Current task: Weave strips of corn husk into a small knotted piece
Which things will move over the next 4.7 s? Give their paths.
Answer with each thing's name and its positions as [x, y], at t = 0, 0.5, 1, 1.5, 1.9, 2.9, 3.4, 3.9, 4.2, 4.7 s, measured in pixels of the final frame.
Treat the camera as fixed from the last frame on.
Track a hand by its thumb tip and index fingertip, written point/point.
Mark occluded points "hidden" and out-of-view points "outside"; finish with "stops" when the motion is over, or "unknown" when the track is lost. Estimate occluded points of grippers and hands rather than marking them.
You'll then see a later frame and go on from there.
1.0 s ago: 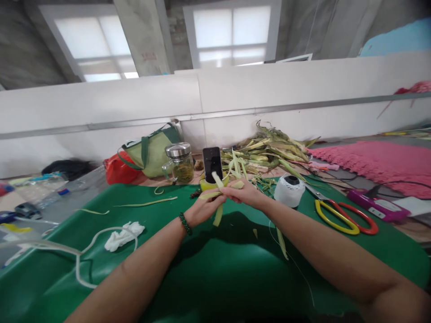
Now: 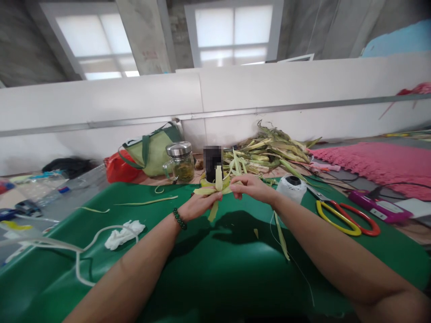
left hand: [223, 193]/[221, 202] [229, 202]/[227, 208] [226, 205]/[226, 211] [222, 193]/[216, 208] [228, 200]/[222, 208] [226, 192]/[225, 186] [219, 187]/[214, 204] [219, 186]/[219, 195] [222, 184]/[219, 194] [221, 189]/[214, 199]
right hand: [228, 188]/[231, 194] [224, 205]/[230, 211] [226, 204]/[233, 210] [226, 195]/[230, 203] [227, 196]/[235, 204] [219, 194]/[224, 202] [222, 195]/[228, 204] [217, 198]/[223, 206] [216, 198]/[223, 202] [221, 198]/[230, 204]

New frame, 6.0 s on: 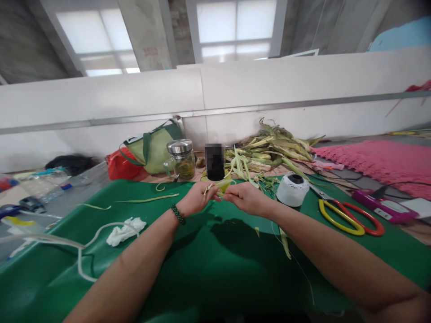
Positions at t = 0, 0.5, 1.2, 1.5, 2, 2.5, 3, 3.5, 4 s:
knotted corn husk strips: [218, 189] [217, 187] [220, 193] [219, 191] [218, 198] [223, 202] [225, 199] stops
left hand: [222, 187]/[216, 197] [226, 189]/[218, 197] [229, 200]/[224, 203] [226, 194]/[222, 202] [231, 202]/[223, 209] [236, 204]/[230, 213] [235, 199]/[230, 210] stops
right hand: [224, 195]/[233, 204] [220, 196]/[227, 205] [218, 193]/[226, 198] [224, 186]/[233, 196] [219, 199]/[221, 192] [218, 197]/[224, 200] [224, 187]/[232, 195] [232, 174]/[238, 183] [229, 175]/[235, 184]

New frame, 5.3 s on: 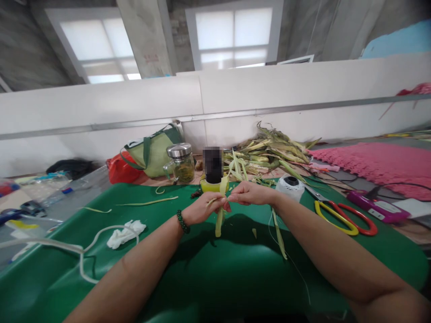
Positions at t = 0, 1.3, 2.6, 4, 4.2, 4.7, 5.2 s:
knotted corn husk strips: [222, 199] [223, 197] [222, 194] [215, 188] [213, 185] [218, 189] [218, 191]
left hand: [230, 199]/[229, 212] [231, 198]/[228, 208] [235, 198]/[229, 211] [221, 186]/[221, 195] [217, 181]/[219, 188] [217, 189]/[222, 187] [222, 192]/[221, 193]
right hand: [227, 199]/[244, 205] [221, 188]/[225, 195] [220, 189]/[230, 204] [232, 178]/[238, 189] [223, 184]/[229, 196] [224, 193]/[228, 196] [223, 192]/[229, 195]

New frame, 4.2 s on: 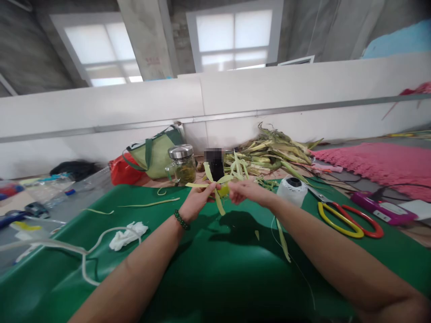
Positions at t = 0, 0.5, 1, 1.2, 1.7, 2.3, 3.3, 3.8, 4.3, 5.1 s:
knotted corn husk strips: [215, 186] [220, 190] [220, 192] [219, 191] [213, 188] [215, 187] [218, 188] [222, 188] [223, 194] [222, 193]
left hand: [219, 182]/[221, 190] [219, 190]/[224, 188] [224, 193]/[223, 195] [222, 190]/[222, 192] [215, 186]/[215, 184] [219, 186]/[217, 191] [224, 185]/[222, 190] [222, 192]/[224, 192] [229, 201]/[231, 202] [228, 197]/[222, 205]
right hand: [225, 185]/[231, 197] [226, 194]/[230, 197] [225, 193]/[231, 197] [226, 186]/[229, 189] [222, 190]/[233, 192] [221, 193]/[221, 194] [221, 192]/[220, 186] [225, 180]/[231, 189] [224, 184]/[232, 197] [226, 187]/[235, 197]

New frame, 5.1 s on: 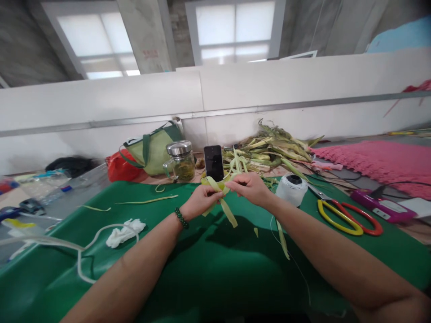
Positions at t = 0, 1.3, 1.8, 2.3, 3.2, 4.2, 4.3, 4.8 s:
knotted corn husk strips: [221, 190] [225, 201] [223, 201] [225, 201] [216, 187] [221, 186] stops
left hand: [226, 195]/[221, 203] [233, 202]/[230, 208] [232, 203]/[228, 208] [232, 203]/[228, 206] [221, 184]/[212, 196] [224, 181]/[229, 188] [222, 178]/[226, 189] [223, 180]/[226, 186]
right hand: [225, 184]/[234, 194] [231, 195]/[237, 197] [233, 194]/[240, 195] [228, 181]/[236, 186] [219, 194]/[218, 196] [229, 186]/[224, 191] [229, 187]/[223, 192] [229, 189]/[219, 190]

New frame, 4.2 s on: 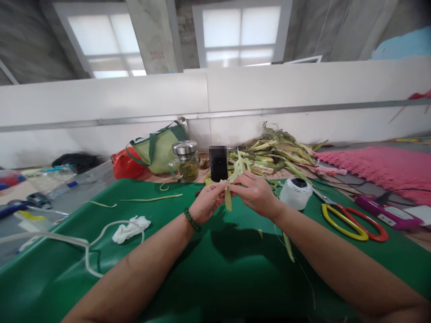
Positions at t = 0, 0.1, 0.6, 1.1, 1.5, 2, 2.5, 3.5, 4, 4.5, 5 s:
left hand: [231, 181]/[235, 189] [229, 178]/[232, 190] [230, 180]/[232, 187] [228, 180]/[228, 186] [229, 180]/[227, 186] [231, 182]/[229, 190] [237, 190]/[237, 191] [229, 188]/[229, 186] [229, 192]/[229, 191] [236, 194]/[235, 195] [234, 188]/[230, 192]
right hand: [235, 186]/[229, 191] [235, 187]/[228, 192] [235, 189]/[226, 190] [233, 189]/[225, 188] [226, 192]/[225, 193] [227, 190]/[227, 193] [228, 184]/[239, 190] [228, 192]/[233, 196] [233, 186]/[237, 190] [230, 185]/[235, 193] [232, 183]/[238, 189]

